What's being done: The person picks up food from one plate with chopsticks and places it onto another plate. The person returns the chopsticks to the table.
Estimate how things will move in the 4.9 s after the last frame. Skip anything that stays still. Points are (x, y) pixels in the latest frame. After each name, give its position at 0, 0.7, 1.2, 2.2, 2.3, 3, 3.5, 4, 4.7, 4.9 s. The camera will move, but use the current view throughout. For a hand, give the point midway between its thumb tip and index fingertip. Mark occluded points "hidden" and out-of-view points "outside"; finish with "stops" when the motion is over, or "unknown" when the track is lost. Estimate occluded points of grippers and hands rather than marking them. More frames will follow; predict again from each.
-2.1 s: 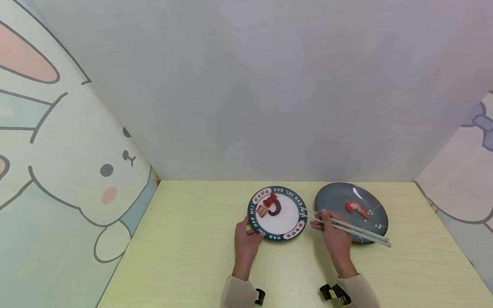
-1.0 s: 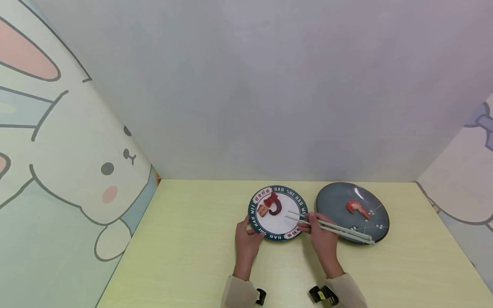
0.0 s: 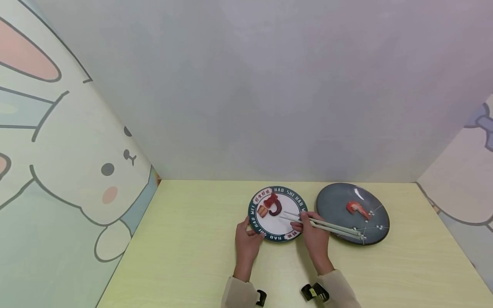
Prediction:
pair of pale green chopsticks: (320, 225) (316, 222) (312, 221) (309, 220) (310, 221) (309, 217) (310, 217) (315, 219) (322, 222) (323, 222)
right hand: (303, 216) (299, 212) (297, 212) (295, 212) (296, 212) (294, 210) (295, 210) (300, 211) (306, 211) (308, 211)

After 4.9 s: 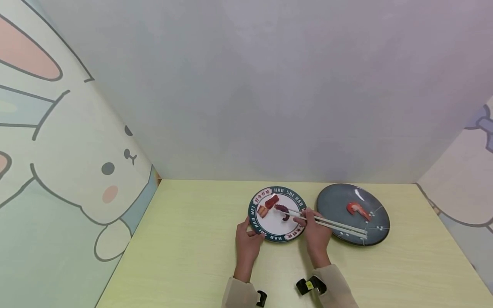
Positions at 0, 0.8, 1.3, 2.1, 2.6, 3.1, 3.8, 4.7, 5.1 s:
pair of pale green chopsticks: (324, 222) (329, 224) (332, 225) (341, 229) (348, 232) (356, 233) (369, 236) (387, 243) (394, 246)
dark red octopus tentacle: (284, 211) (286, 211) (287, 211) (295, 211) (300, 212) (307, 211) (318, 211) (334, 213) (339, 214)
right hand: (308, 211) (311, 213) (312, 214) (321, 215) (327, 216) (337, 217) (352, 218) (368, 220) (375, 223)

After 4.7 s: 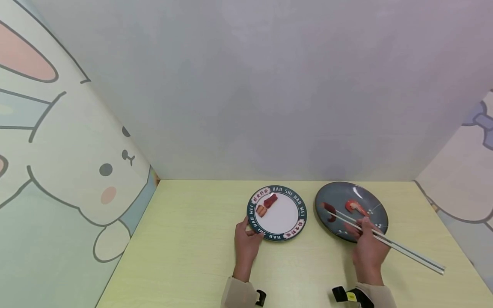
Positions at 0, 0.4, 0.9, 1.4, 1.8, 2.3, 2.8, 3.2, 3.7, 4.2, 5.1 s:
pair of pale green chopsticks: (385, 240) (392, 243) (403, 249) (410, 251) (415, 253) (418, 256) (418, 256) (417, 256) (420, 259) (418, 257) (401, 248)
dark red octopus tentacle: (332, 211) (337, 212) (346, 215) (352, 217) (357, 218) (360, 220) stops
right hand: (366, 218) (373, 221) (382, 224) (389, 226) (393, 228) (397, 230) (397, 231) (397, 231) (401, 231) (398, 228) (380, 223)

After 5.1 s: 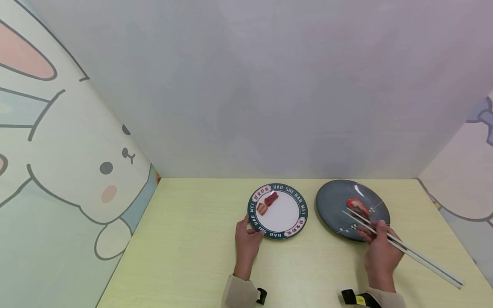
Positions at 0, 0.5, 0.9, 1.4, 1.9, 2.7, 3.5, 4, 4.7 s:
pair of pale green chopsticks: (403, 247) (390, 242) (382, 239) (369, 234) (359, 232) (331, 224) (317, 216) (310, 213) (304, 210)
right hand: (382, 222) (370, 219) (360, 218) (348, 215) (333, 214) (312, 211) (300, 207) (293, 204) (287, 202)

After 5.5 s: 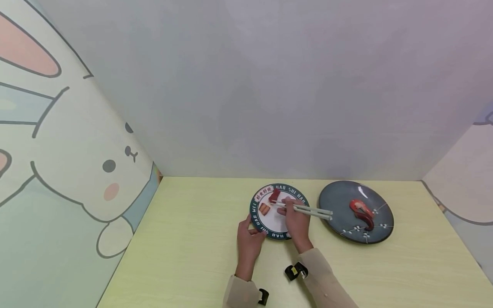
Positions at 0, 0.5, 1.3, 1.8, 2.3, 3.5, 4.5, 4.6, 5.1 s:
pair of pale green chopsticks: (303, 209) (304, 208) (310, 211) (317, 212) (325, 215) (335, 219) (354, 225) (357, 225) (368, 227)
red meat slice: (274, 197) (276, 196) (279, 198) (281, 198) (285, 199) (291, 200) (307, 199) (309, 199) (318, 198)
right hand: (286, 201) (288, 201) (292, 202) (298, 204) (305, 205) (314, 207) (333, 209) (334, 209) (344, 209)

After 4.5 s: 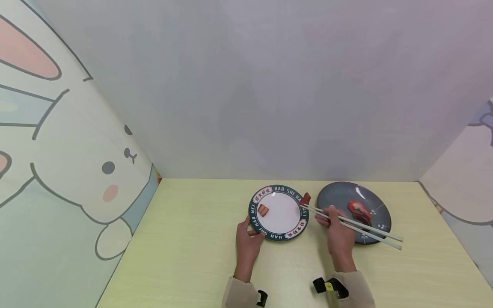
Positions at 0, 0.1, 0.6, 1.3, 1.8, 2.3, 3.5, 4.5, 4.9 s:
pair of pale green chopsticks: (352, 225) (354, 226) (365, 228) (377, 229) (382, 224) (384, 220) stops
red meat slice: (305, 200) (307, 200) (316, 198) (329, 199) (334, 196) (337, 195) stops
right hand: (331, 209) (332, 209) (342, 210) (355, 208) (361, 204) (363, 201) stops

